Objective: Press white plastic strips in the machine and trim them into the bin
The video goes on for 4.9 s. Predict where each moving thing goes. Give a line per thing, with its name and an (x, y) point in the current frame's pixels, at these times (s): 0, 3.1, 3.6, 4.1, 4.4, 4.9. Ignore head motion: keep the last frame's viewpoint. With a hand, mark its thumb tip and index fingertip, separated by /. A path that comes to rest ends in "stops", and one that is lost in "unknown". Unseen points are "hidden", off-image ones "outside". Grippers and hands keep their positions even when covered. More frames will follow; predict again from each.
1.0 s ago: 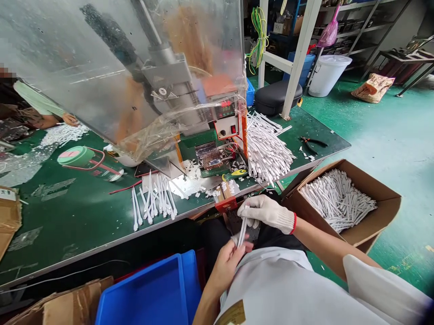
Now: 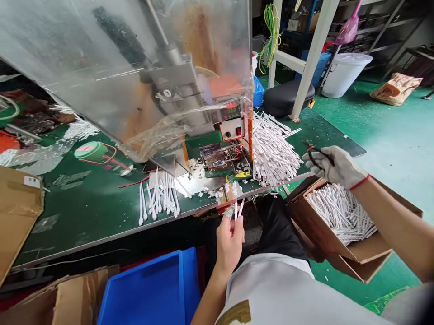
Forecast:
pair of white plastic strips: hidden hidden hidden hidden (280, 136) (257, 200)
left hand: (241, 217)/(241, 210) (263, 230)/(266, 233) (249, 236)/(252, 238) (248, 238)/(250, 239) (256, 222)/(261, 219) (256, 229)/(262, 229)

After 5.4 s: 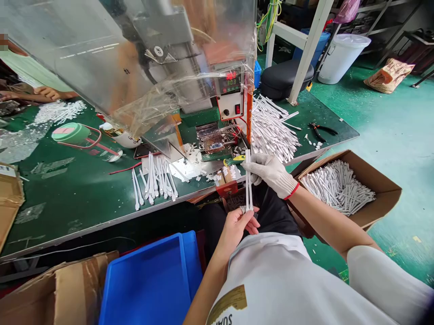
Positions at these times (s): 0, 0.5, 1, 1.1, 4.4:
pair of white plastic strips: (248, 181) (224, 170) (224, 168) (224, 168) hidden
left hand: (253, 211)/(258, 212) (235, 189)/(241, 193) (234, 185)/(241, 194) (234, 185)/(241, 194) (180, 211)/(182, 216)
right hand: (243, 164)/(247, 171) (218, 165)/(224, 172) stops

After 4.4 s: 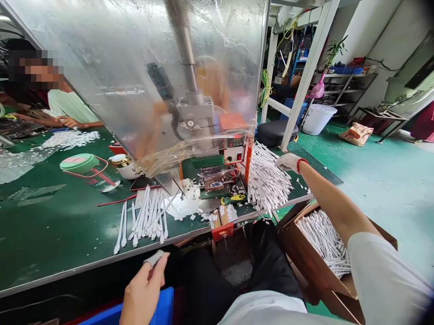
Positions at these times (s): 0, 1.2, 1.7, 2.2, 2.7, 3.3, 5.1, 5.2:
pair of white plastic strips: hidden (236, 217) (229, 216) (223, 208) (224, 210) (223, 209) (145, 226) (142, 225)
left hand: (169, 257)/(169, 264) (241, 252)/(244, 252) (236, 246)/(241, 249) (232, 228)/(239, 240) (232, 228)/(239, 240) (230, 222)/(241, 236) (145, 252)/(149, 258) (145, 252)/(149, 258)

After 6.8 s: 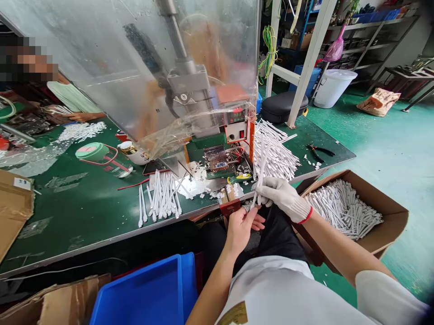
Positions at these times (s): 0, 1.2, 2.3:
pair of white plastic strips: (259, 182) (227, 187) (227, 188)
left hand: (258, 208)/(261, 213) (236, 204)/(244, 211) (234, 199)/(246, 210)
right hand: (256, 188)/(255, 193) (223, 185)/(228, 191) (221, 172)/(221, 178)

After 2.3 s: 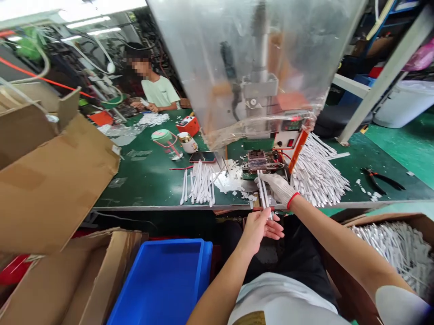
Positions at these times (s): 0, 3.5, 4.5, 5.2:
pair of white plastic strips: hidden hidden (286, 187) (264, 193)
left hand: (271, 205)/(279, 220) (216, 210)/(214, 216) (284, 220)/(288, 224) (273, 218)/(275, 222)

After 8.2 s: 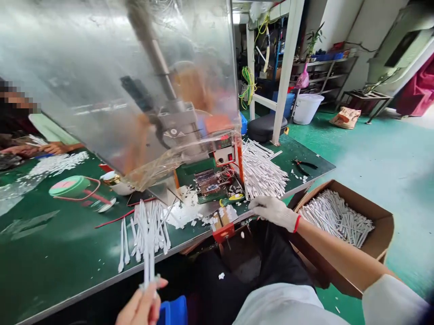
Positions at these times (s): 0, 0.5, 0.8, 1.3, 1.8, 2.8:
pair of white plastic strips: hidden hidden hidden (258, 180) (236, 201) (218, 211)
right hand: (255, 206)/(254, 207) (267, 157)/(270, 160) unknown

